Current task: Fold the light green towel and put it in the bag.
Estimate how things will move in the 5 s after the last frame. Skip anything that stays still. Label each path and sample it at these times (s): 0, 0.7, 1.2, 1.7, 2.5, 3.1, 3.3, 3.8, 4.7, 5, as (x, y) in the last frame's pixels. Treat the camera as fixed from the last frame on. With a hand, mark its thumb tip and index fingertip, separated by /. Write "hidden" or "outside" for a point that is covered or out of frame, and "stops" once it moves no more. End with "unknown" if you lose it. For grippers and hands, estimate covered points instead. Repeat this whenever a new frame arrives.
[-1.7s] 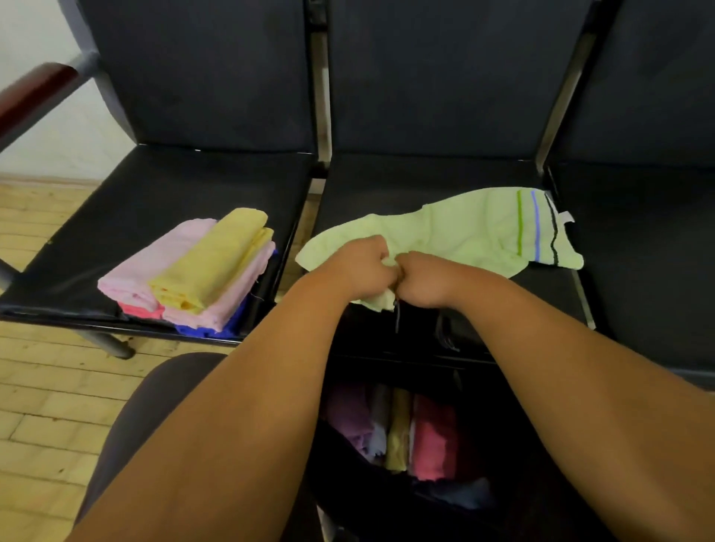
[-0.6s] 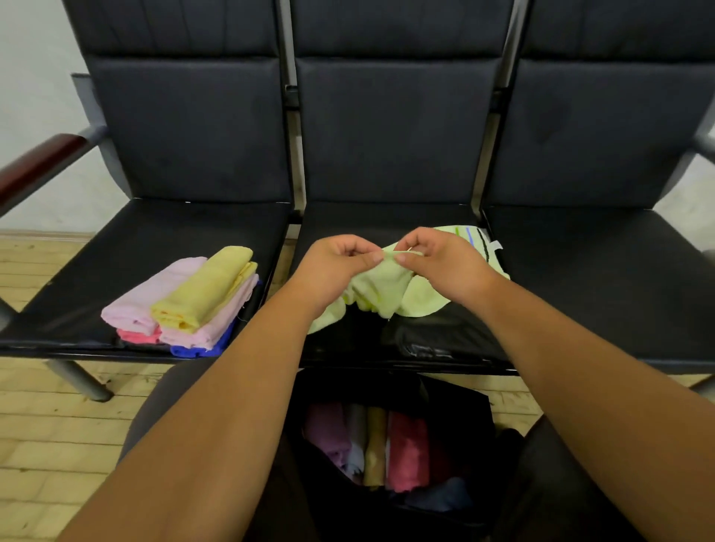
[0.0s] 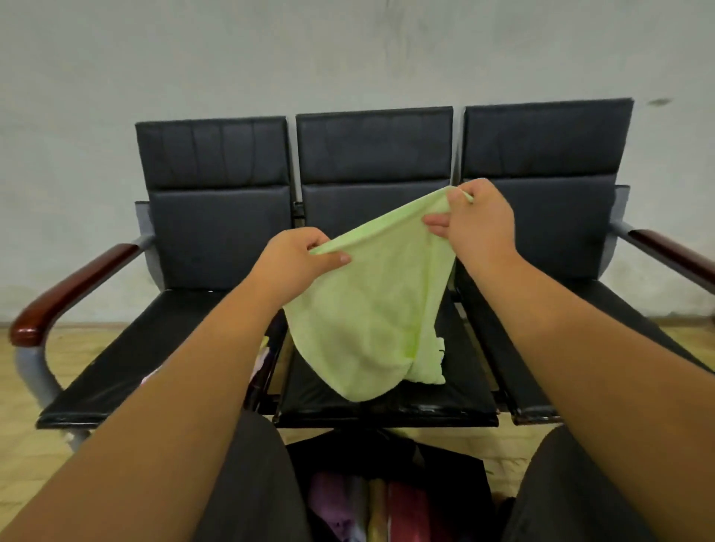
light green striped towel: (374, 296) (382, 238) (371, 257) (370, 260) (372, 263) (394, 253) (376, 249) (345, 227) (359, 339) (372, 409)
left hand: (349, 256)/(334, 259) (232, 15)/(249, 20) outside outside outside/(364, 35) (306, 47)/(312, 62) outside/(322, 22) (297, 24)/(313, 27) (343, 295)/(366, 300) (339, 351)/(364, 329)
right hand: (459, 192)/(451, 197) (561, 3)/(541, 20) outside outside outside/(377, 14) outside outside outside/(370, 37) (401, 240)/(389, 251) (396, 330)/(380, 341)

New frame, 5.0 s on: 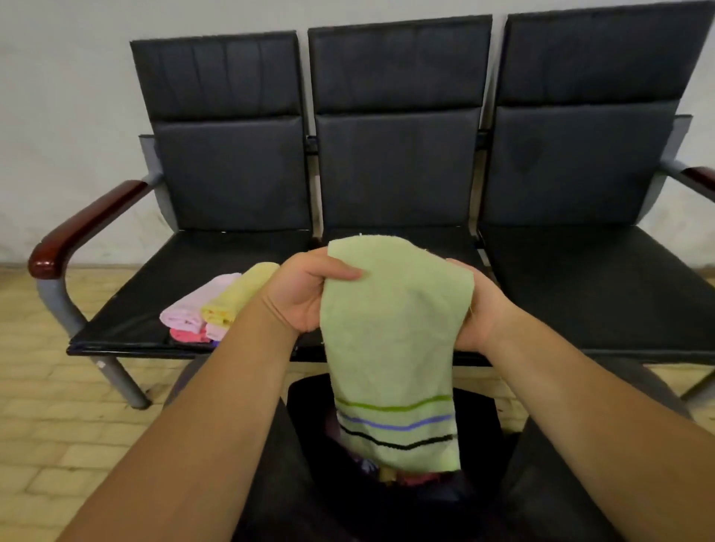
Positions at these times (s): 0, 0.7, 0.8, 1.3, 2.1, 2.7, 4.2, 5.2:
light green striped towel: (393, 341) (381, 331) (382, 332) (376, 324) (404, 339) (392, 341) (380, 296) (376, 313)
left hand: (359, 279)/(386, 259) (360, 312)/(350, 309) (360, 307)/(339, 298) (350, 286)/(341, 283) (352, 270)/(375, 314) (365, 307)/(371, 313) (342, 273)/(352, 262) (351, 335)/(348, 306)
right hand: (421, 261)/(402, 274) (400, 297)/(414, 283) (403, 294)/(400, 279) (409, 287)/(408, 284) (442, 267)/(415, 302) (422, 315)/(413, 317) (421, 276)/(410, 259) (395, 316)/(397, 287)

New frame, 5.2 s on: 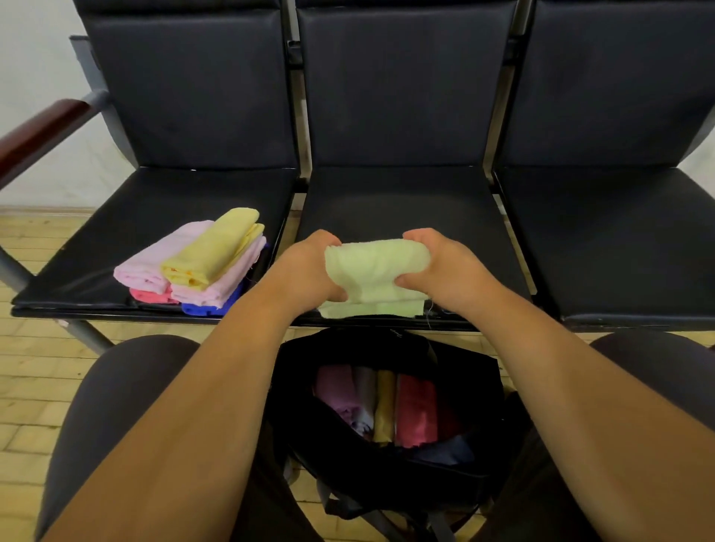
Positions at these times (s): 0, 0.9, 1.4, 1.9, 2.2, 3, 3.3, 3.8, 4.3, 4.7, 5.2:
light green striped towel: (375, 276) (261, 236) (156, 216) (167, 241) (165, 243) (172, 249) (176, 262) (204, 289) (328, 365) (389, 394) (379, 405)
stack of folded yellow, pink and blue towels: (195, 263) (195, 263) (195, 263) (195, 263) (195, 263) (197, 265) (202, 276) (238, 303) (364, 377) (421, 398) (405, 403)
left hand: (345, 302)/(342, 267) (218, 234)/(213, 231) (118, 225)/(110, 235) (156, 249)/(158, 286) (163, 248)/(157, 286) (179, 251)/(178, 275) (184, 262)/(180, 280) (204, 283)/(216, 301) (335, 371)/(324, 371) (390, 393)/(390, 392) (380, 403)/(372, 406)
right hand: (399, 281)/(402, 244) (287, 207)/(288, 213) (170, 182)/(189, 186) (175, 217)/(216, 219) (168, 218)/(209, 231) (213, 249)/(237, 263) (215, 250)/(235, 269) (243, 276)/(256, 290) (370, 357)/(368, 360) (428, 400)/(421, 394) (406, 403)/(410, 406)

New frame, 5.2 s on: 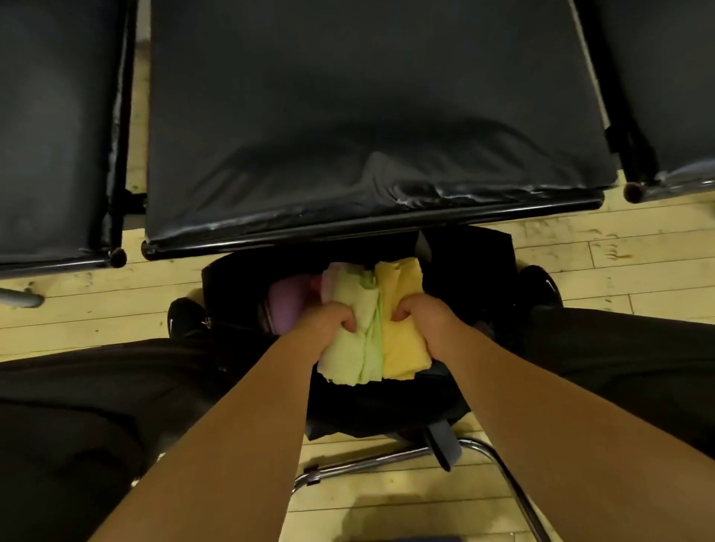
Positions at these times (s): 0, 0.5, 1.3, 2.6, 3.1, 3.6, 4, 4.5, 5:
light green striped towel: (355, 326) (367, 311) (354, 300) (365, 281) stops
stack of folded yellow, pink and blue towels: (389, 321) (397, 304) (403, 304) (396, 282) stops
black zippered duffel bag: (360, 333) (360, 333) (360, 331) (361, 331) (366, 328) (371, 334) (372, 337) (369, 320) (374, 318)
left hand: (355, 327)/(348, 322) (366, 290)/(326, 271) (392, 298)/(399, 272) (415, 388)/(436, 346) (412, 363)/(415, 324) (410, 365)/(426, 331) (389, 343)/(367, 346) (305, 355)/(298, 315) (208, 319)/(182, 304)
right hand: (390, 320)/(397, 314) (412, 273)/(408, 271) (448, 210)/(439, 208) (468, 368)/(472, 356) (462, 319)/(455, 300) (430, 351)/(447, 361) (393, 330)/(416, 321) (398, 296)/(398, 289) (269, 320)/(278, 322)

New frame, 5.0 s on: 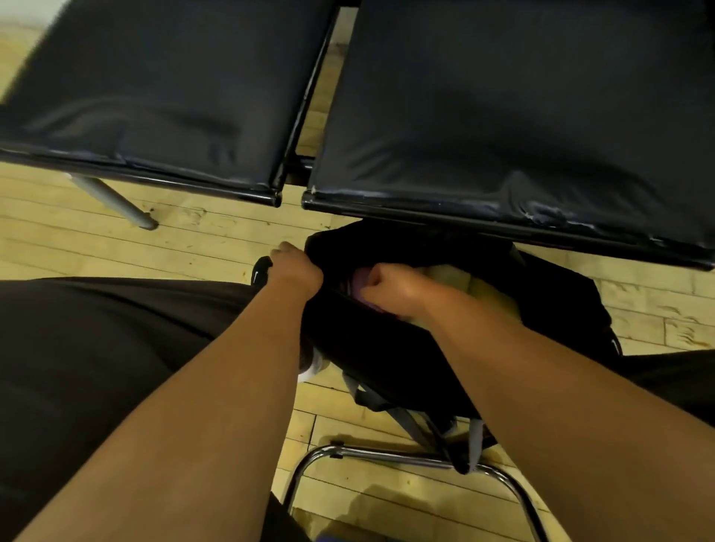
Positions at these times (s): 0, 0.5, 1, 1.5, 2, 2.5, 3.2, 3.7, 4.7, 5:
black zippered duffel bag: (447, 318) (430, 314) (427, 314) (430, 314) (431, 314) (432, 316) (432, 316) (428, 318) (428, 323) (432, 327)
left hand: (305, 275)/(285, 257) (291, 275)/(292, 274) (291, 271)/(283, 276) (287, 273)/(294, 274) (283, 277)/(292, 277) (308, 284)/(310, 277) (308, 278)/(307, 280) (316, 277)/(319, 272) (306, 277)/(308, 264) (305, 277)/(306, 262)
right hand: (362, 290)/(366, 294) (303, 279)/(311, 267) (293, 281)/(298, 271) (305, 279)/(304, 286) (309, 265)/(308, 270) (312, 267)/(315, 272) (331, 274)/(332, 288) (309, 262)/(315, 281) (359, 274)/(351, 275) (394, 290)/(390, 297)

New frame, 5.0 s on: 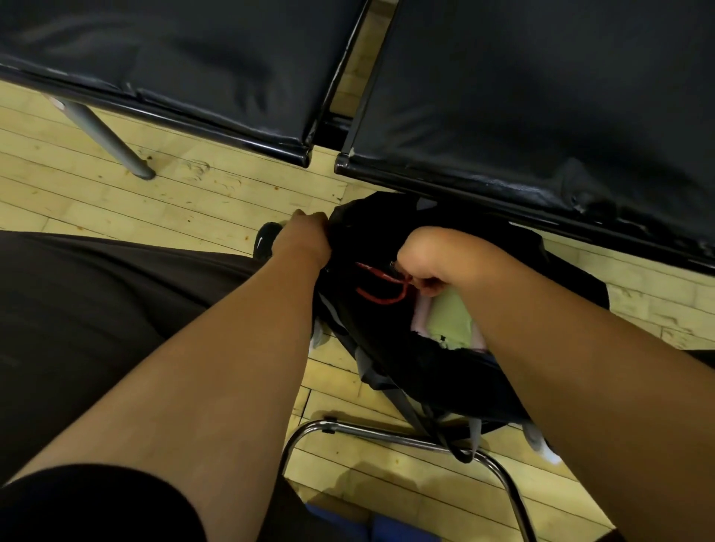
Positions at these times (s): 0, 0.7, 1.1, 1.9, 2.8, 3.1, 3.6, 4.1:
black zippered duffel bag: (447, 313) (457, 324) (460, 326) (459, 325) (448, 309) (458, 311) (479, 309) (472, 304)
left hand: (319, 248)/(320, 232) (372, 271)/(371, 246) (425, 300)/(418, 297) (439, 335)/(453, 329) (355, 237)/(357, 230) (406, 262)/(417, 233) (507, 285)/(503, 284) (496, 254)/(495, 257)
right hand: (412, 272)/(409, 278) (387, 248)/(388, 261) (403, 254)/(399, 268) (413, 273)/(409, 281) (455, 259)/(463, 264) (522, 293)/(528, 307) (591, 322)/(591, 326) (650, 353)/(661, 371)

